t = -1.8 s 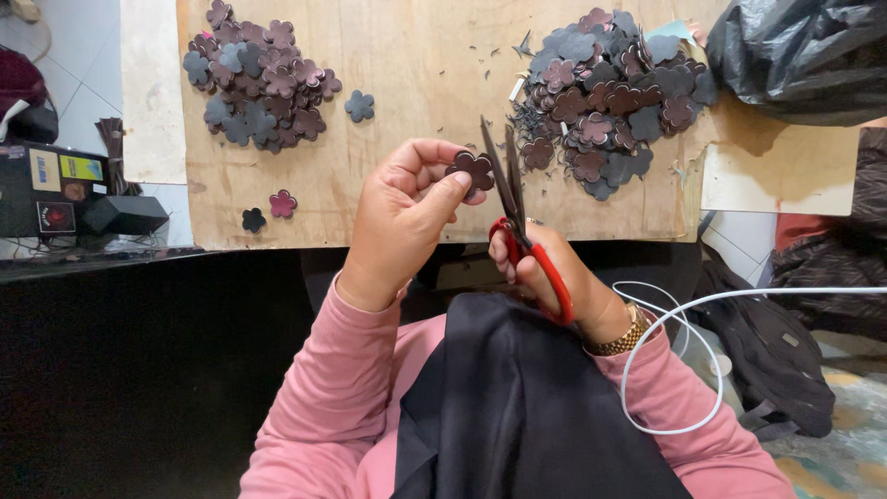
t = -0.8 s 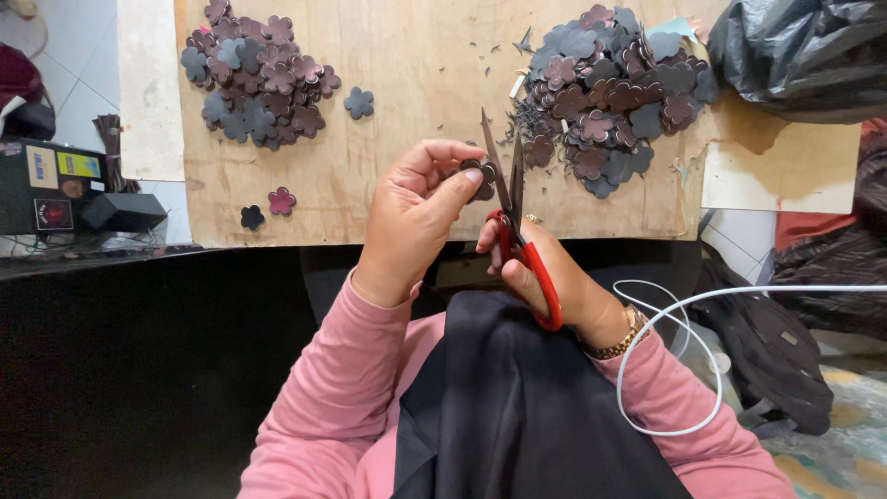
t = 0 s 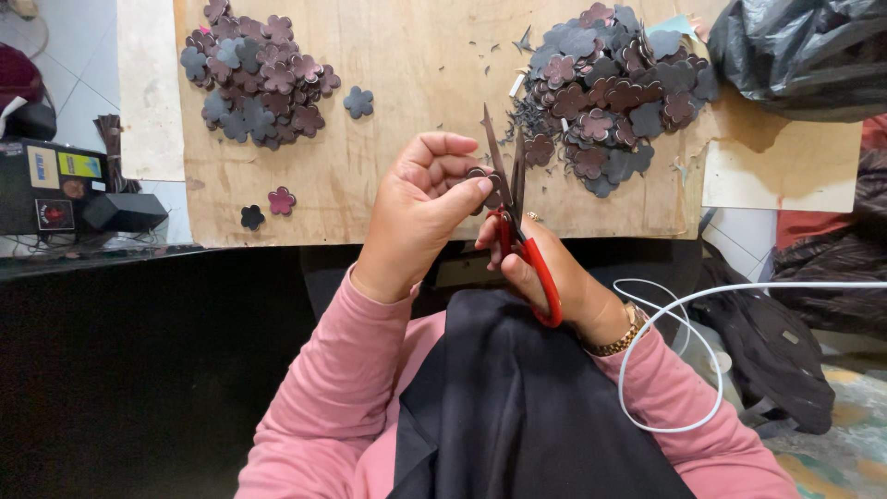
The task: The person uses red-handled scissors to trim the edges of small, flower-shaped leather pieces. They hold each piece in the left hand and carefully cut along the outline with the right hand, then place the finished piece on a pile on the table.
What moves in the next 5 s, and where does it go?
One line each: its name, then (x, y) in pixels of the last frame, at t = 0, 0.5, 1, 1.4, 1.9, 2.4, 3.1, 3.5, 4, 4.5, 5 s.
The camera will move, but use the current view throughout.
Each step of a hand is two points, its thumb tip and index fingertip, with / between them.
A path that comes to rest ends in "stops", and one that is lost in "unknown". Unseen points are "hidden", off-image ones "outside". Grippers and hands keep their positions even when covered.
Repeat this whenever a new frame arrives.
dark brown leather flower: (482, 186) (480, 183) (473, 164) (482, 174) (494, 176) (490, 174) (477, 165) (475, 167) (464, 174) (457, 180) (453, 171)
left hand: (482, 178)/(473, 147) (482, 180)/(475, 155) (477, 175)/(474, 159) (482, 181)/(476, 174) (494, 182)/(483, 176) (492, 180)/(479, 176) (479, 175)/(469, 152) (476, 178)/(462, 149) (465, 184)/(449, 144) (460, 190)/(442, 146) (454, 174)/(456, 157)
right hand: (509, 264)/(482, 226) (506, 263)/(485, 241) (504, 260)/(484, 242) (512, 260)/(481, 216) (514, 252)/(484, 218) (513, 247)/(489, 238) (515, 255)/(499, 255) (512, 251)/(502, 260) (499, 252)/(501, 266) (495, 261)/(506, 268) (521, 258)/(497, 247)

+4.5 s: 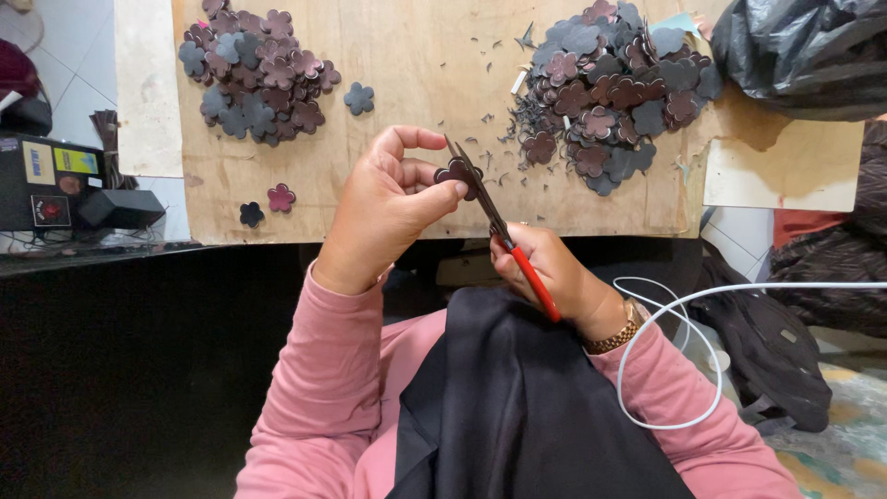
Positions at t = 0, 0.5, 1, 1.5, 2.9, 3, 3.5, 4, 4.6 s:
red-handled scissors: (502, 230) (519, 219) (513, 222) (515, 226) (516, 224) (512, 224) (532, 205) (591, 177) (621, 166)
dark brown leather flower: (459, 177) (454, 169) (486, 184) (500, 198) (498, 195) (494, 195) (483, 186) (511, 202) (494, 174)
left hand: (461, 188)/(444, 143) (455, 172)/(457, 155) (477, 173)/(468, 167) (492, 191)/(482, 186) (491, 190)/(477, 186) (487, 189)/(476, 183) (483, 191)/(475, 147) (507, 222)/(496, 142) (491, 191)/(481, 176)
right hand: (496, 260)/(506, 266) (522, 257)/(498, 246) (517, 258)/(494, 254) (522, 262)/(489, 246) (510, 248)/(501, 253) (503, 243)/(502, 254) (518, 224)/(510, 227) (528, 207)/(543, 200) (562, 185)/(560, 188)

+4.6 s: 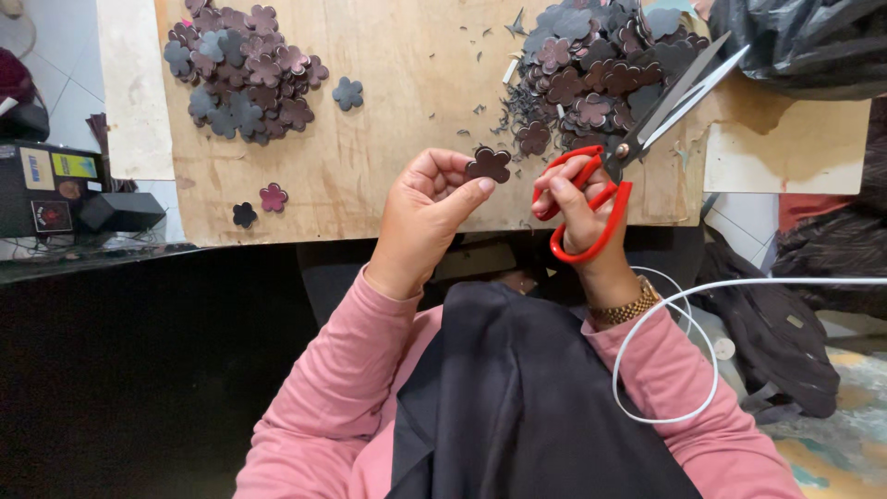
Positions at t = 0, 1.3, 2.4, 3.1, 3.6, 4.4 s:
red-handled scissors: (618, 154) (701, 143) (682, 132) (679, 165) (620, 175) outside
left hand: (486, 184)/(475, 169) (399, 104)/(337, 70) (479, 169)/(403, 102) (527, 159)/(493, 89) (539, 144)/(524, 94) (534, 140)/(525, 101)
right hand: (558, 176)/(556, 178) (650, 144)/(636, 153) (638, 144)/(625, 152) (638, 166)/(614, 169) (572, 173)/(569, 185) outside

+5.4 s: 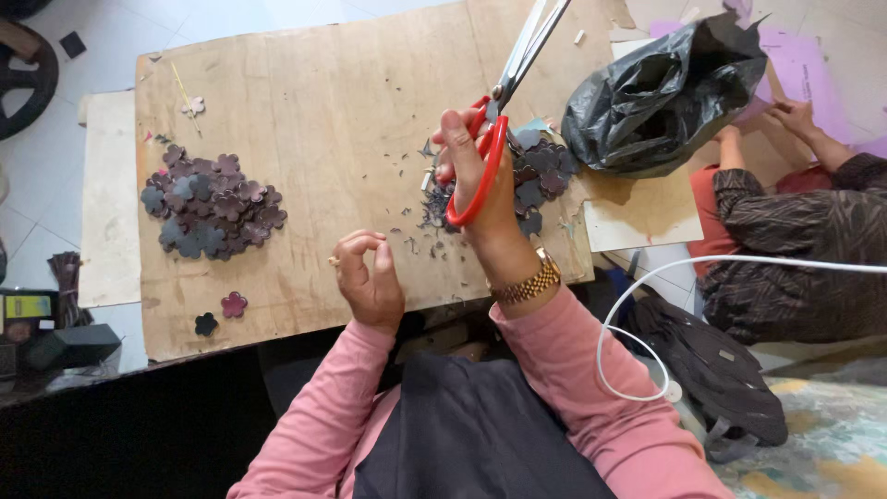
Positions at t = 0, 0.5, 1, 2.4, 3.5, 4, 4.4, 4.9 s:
red-handled scissors: (495, 104) (413, 82) (644, 78) (547, 146) (542, 156) (534, 158) (538, 164) (552, 162)
dark brown leather flower: (454, 222) (454, 222) (454, 222) (473, 187) (469, 190) (467, 201) stops
left hand: (394, 233)/(388, 226) (862, 495)/(836, 349) (575, 329)/(575, 321) (458, 195)/(454, 166) (469, 206)/(464, 207) (466, 209)/(466, 202) (458, 205)/(457, 199) (449, 204)/(454, 208)
right hand: (446, 96)/(441, 122) (357, 80)/(385, 94) (586, 63)/(612, 70) (492, 187)/(501, 178) (485, 195)/(497, 183) (480, 194)/(495, 182) (484, 202)/(496, 190) (488, 199)/(498, 192)

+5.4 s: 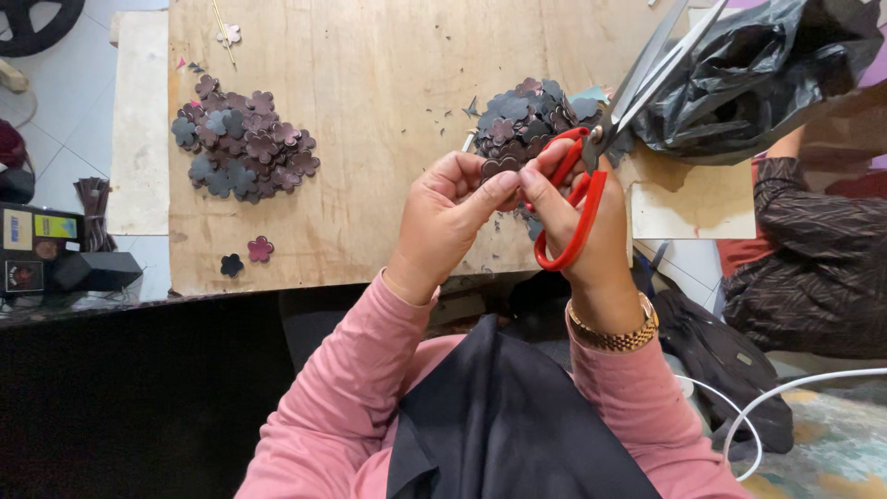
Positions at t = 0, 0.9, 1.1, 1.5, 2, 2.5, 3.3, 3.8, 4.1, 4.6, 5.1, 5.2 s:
red-handled scissors: (596, 140) (614, 137) (608, 144) (608, 146) (588, 158) (517, 223) (516, 225) (509, 227) stops
dark brown leather flower: (500, 173) (510, 172) (512, 177) (512, 170) (492, 171) (496, 168) (499, 169) (490, 171) (492, 170) (487, 169) stops
left hand: (502, 177)/(500, 173) (505, 186)/(497, 172) (495, 187)/(495, 177) (498, 183)/(485, 166) (481, 179)/(482, 170) (483, 181)/(474, 150) (488, 180)/(468, 144) (482, 183)/(457, 147) (482, 182)/(456, 148) stops
right hand: (528, 171)/(543, 160) (564, 150)/(554, 163) (538, 174)/(547, 168) (540, 167)/(547, 168) (526, 194)/(530, 190) (498, 253)/(488, 241) (505, 257)/(483, 243) (498, 263)/(481, 233) (496, 261)/(478, 232) (510, 248)/(485, 250) (507, 251)/(492, 261) (506, 250)/(494, 261)

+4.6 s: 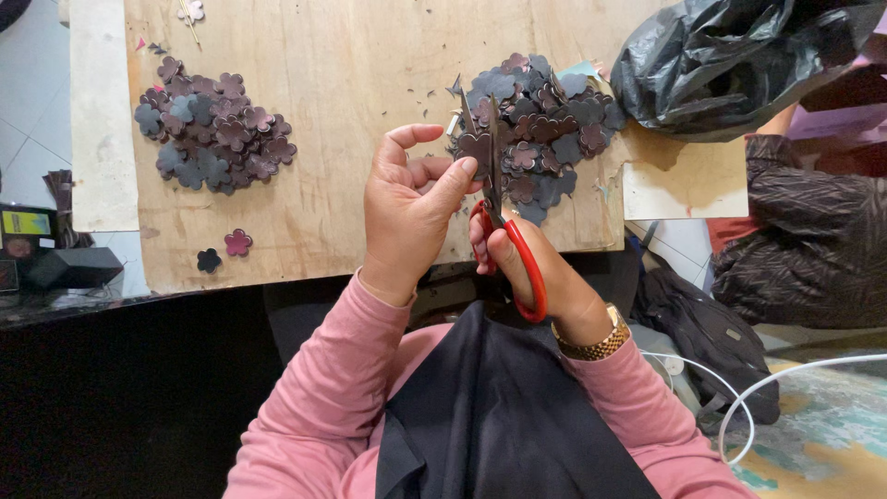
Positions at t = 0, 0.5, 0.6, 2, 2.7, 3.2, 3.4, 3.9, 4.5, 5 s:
red-handled scissors: (496, 211) (495, 214) (495, 214) (497, 222) (496, 225) (493, 222) (490, 220) (493, 224) stops
dark brown leather flower: (474, 152) (469, 157) (469, 157) (468, 161) (466, 173) (465, 169) (465, 167) (472, 168) stops
left hand: (466, 165)/(438, 131) (464, 166)/(434, 132) (463, 166)/(434, 133) (456, 169)/(460, 178) (454, 180)/(456, 188) (455, 173)/(456, 183) (453, 172)/(455, 181) (458, 176)/(460, 186) stops
right hand: (499, 236)/(474, 237) (497, 239)/(481, 249) (495, 238)/(483, 248) (504, 252)/(486, 256) (506, 250)/(490, 268) (494, 243)/(491, 262) (488, 241)/(485, 261) (497, 249)/(475, 252) (498, 258)/(473, 247) (507, 262)/(471, 253)

